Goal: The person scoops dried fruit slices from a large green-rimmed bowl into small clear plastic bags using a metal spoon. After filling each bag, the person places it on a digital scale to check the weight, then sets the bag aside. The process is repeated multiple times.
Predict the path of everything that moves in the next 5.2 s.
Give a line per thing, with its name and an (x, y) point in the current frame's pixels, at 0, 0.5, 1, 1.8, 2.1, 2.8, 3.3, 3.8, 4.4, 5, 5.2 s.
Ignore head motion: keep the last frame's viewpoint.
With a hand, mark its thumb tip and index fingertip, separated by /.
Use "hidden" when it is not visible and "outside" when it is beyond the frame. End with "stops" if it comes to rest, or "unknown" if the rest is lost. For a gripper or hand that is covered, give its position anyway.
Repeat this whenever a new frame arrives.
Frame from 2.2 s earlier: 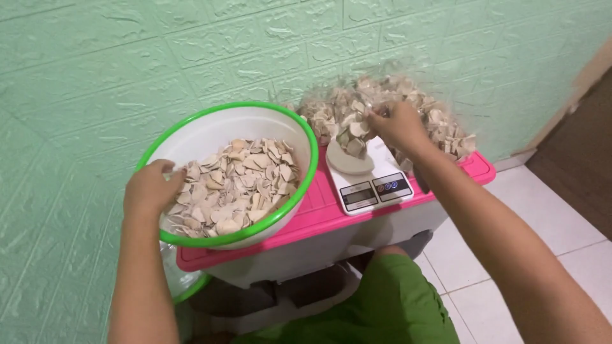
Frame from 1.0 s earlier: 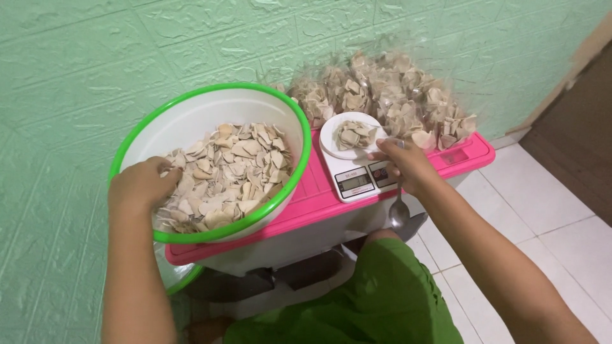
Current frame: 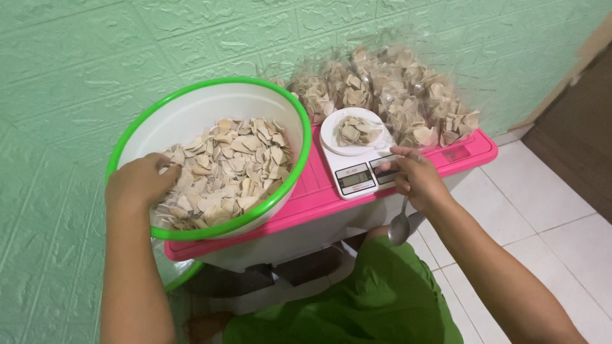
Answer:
filled clear plastic bag of slices: (357, 131) (357, 131) (356, 130) (319, 110) (309, 112) (308, 111) (309, 113) hidden hidden hidden hidden
metal spoon: (402, 215) (401, 206) (402, 190) hidden hidden hidden hidden hidden hidden hidden (85, 116)
left hand: (175, 167)/(168, 164) (178, 170)/(168, 166) (183, 173)/(174, 169) (177, 179)/(165, 177) (176, 182)/(163, 183) (174, 181)/(165, 182) (165, 168)/(160, 170) (71, 232)/(73, 219) (174, 262)/(174, 263) (178, 259)/(180, 259) (135, 243)/(120, 243)
right hand: (398, 160)/(393, 149) (391, 150)/(395, 132) (362, 132)/(367, 135) (324, 98)/(318, 92) (308, 109)/(301, 102) (317, 111)/(315, 101) (311, 75)/(310, 72) (205, 94)/(193, 87) (180, 150)/(173, 140) (96, 148)/(106, 156) (53, 116)/(57, 116)

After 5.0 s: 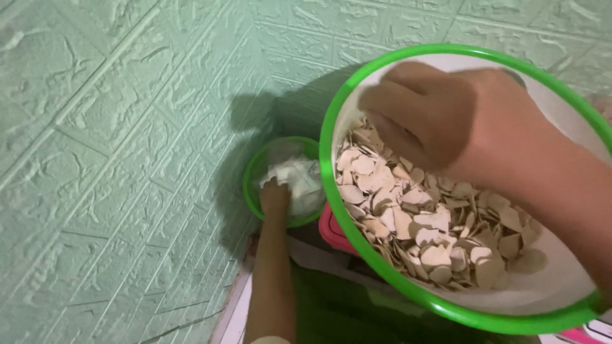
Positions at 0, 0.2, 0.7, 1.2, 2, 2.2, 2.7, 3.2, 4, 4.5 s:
metal spoon: hidden (425, 62) (545, 100) (537, 113) (584, 19) (590, 23) (532, 64) (517, 94) (529, 42) (540, 37)
small clear plastic bag: hidden hidden outside (427, 47) (450, 66) (447, 55) (468, 75) (483, 76) (487, 33) (487, 28)
left hand: (283, 192)/(284, 192) (264, 160)/(252, 152) outside (436, 77)/(406, 32) (448, 80)/(444, 52) (451, 76)/(448, 49) (476, 83)/(476, 59) (479, 70)/(486, 58) outside outside
right hand: (381, 103)/(383, 121) (393, 40)/(386, 38) outside outside/(573, 13) outside outside outside/(572, 12) outside/(520, 36) outside/(590, 7) outside

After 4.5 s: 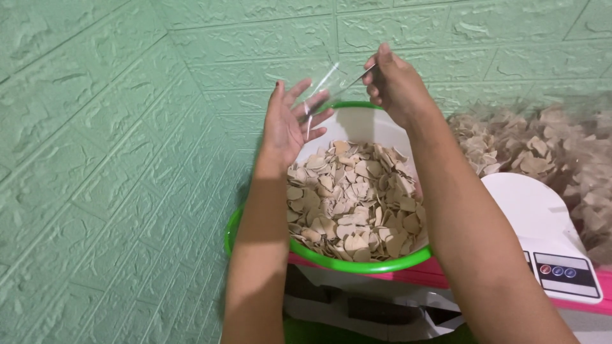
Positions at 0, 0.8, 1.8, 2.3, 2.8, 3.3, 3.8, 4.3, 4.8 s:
metal spoon: (340, 93) (354, 73) (342, 137) (345, 137) (363, 109) (380, 70) (369, 68) (372, 92) (344, 130)
small clear plastic bag: (314, 94) (312, 97) (308, 96) (304, 96) (296, 104) (307, 101) (307, 103) (296, 94) (292, 97)
left hand: (282, 83)/(313, 80) (284, 84)/(312, 83) (278, 83)/(305, 87) (275, 85)/(301, 87) (267, 85)/(290, 90) (280, 87)/(308, 92) (281, 87)/(310, 90) (259, 84)/(294, 79) (261, 84)/(292, 79)
right hand: (385, 43)/(367, 68) (411, 33)/(387, 47) (357, 107)/(355, 115) (355, 118)/(351, 127) (387, 72)/(374, 87) (438, 35)/(414, 52) (427, 35)/(404, 49) (412, 42)/(392, 67) (349, 82)/(347, 106)

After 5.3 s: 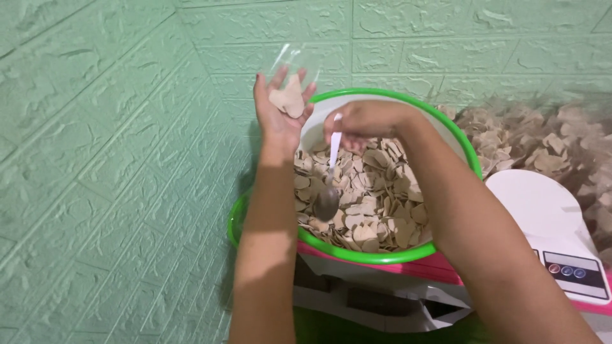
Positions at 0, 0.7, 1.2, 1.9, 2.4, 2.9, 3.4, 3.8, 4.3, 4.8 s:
metal spoon: (331, 172) (323, 140) (368, 103) (365, 107) (315, 147) (348, 110) (363, 113) (363, 123) (356, 124) (343, 120)
right hand: (326, 123)/(327, 143) (328, 113)/(325, 119) (381, 74)/(378, 79) (403, 56)/(385, 80) (321, 113)/(321, 124) (361, 80)/(364, 82) (387, 67)/(376, 86) (379, 99)/(373, 109) (376, 99)/(367, 110) (376, 95)/(363, 104)

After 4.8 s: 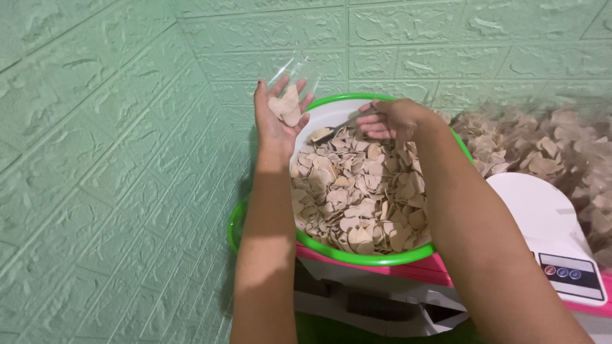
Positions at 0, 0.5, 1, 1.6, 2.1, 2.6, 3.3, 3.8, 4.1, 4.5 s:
metal spoon: (341, 126) (370, 94) (375, 64) (379, 73) (370, 108) (366, 122) (360, 123) (366, 110) (380, 93) (382, 69)
small clear plastic bag: (289, 92) (290, 95) (306, 100) (283, 94) (289, 96) (290, 99) (291, 99) (291, 100) (297, 100) (303, 104)
left hand: (260, 79)/(286, 78) (263, 85)/(289, 81) (282, 83)/(309, 84) (256, 84)/(285, 77) (261, 82)/(288, 79) (264, 84)/(288, 84) (265, 84)/(289, 84) (264, 83)/(288, 83) (274, 84)/(300, 82) (286, 83)/(312, 86)
right hand: (374, 102)/(361, 110) (414, 60)/(399, 74) (434, 32)/(413, 46) (433, 43)/(411, 56) (388, 60)/(382, 84) (378, 102)/(373, 113) (383, 104)/(374, 112) (390, 81)/(381, 96) (415, 45)/(407, 68) (442, 25)/(423, 48)

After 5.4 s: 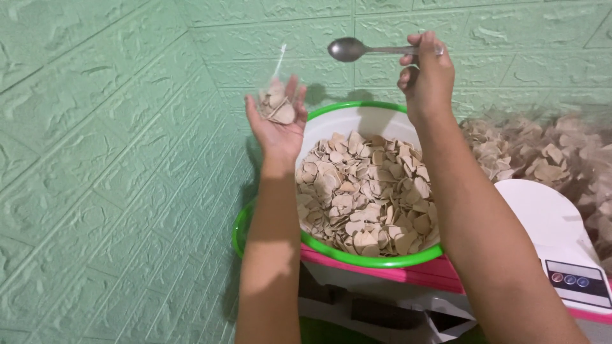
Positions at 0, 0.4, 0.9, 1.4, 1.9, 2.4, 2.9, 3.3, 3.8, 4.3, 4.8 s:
metal spoon: (378, 50) (376, 82) (361, 129) (349, 117) (343, 134) (340, 141) (333, 143) (334, 140) (362, 119) (372, 76) (354, 72)
small clear plastic bag: (278, 94) (292, 90) (288, 94) (289, 94) (290, 97) (293, 96) (294, 97) (294, 98) (298, 102) (309, 105) (313, 106)
left hand: (247, 95)/(278, 77) (285, 87)/(286, 80) (291, 91)/(284, 87) (292, 93)/(285, 86) (295, 91)/(281, 81) (293, 90)/(285, 81) (293, 94)/(288, 85) (293, 93)/(289, 86) (280, 88)/(290, 86) (287, 88)/(313, 87) (291, 86)/(322, 91)
right hand: (431, 33)/(412, 41) (421, 47)/(396, 63) (374, 95)/(373, 108) (373, 93)/(368, 99) (356, 120)/(355, 122) (349, 119)/(347, 129) (344, 122)/(338, 132) (344, 120)/(337, 132) (377, 83)/(370, 100) (424, 38)/(407, 57) (395, 37)/(378, 57)

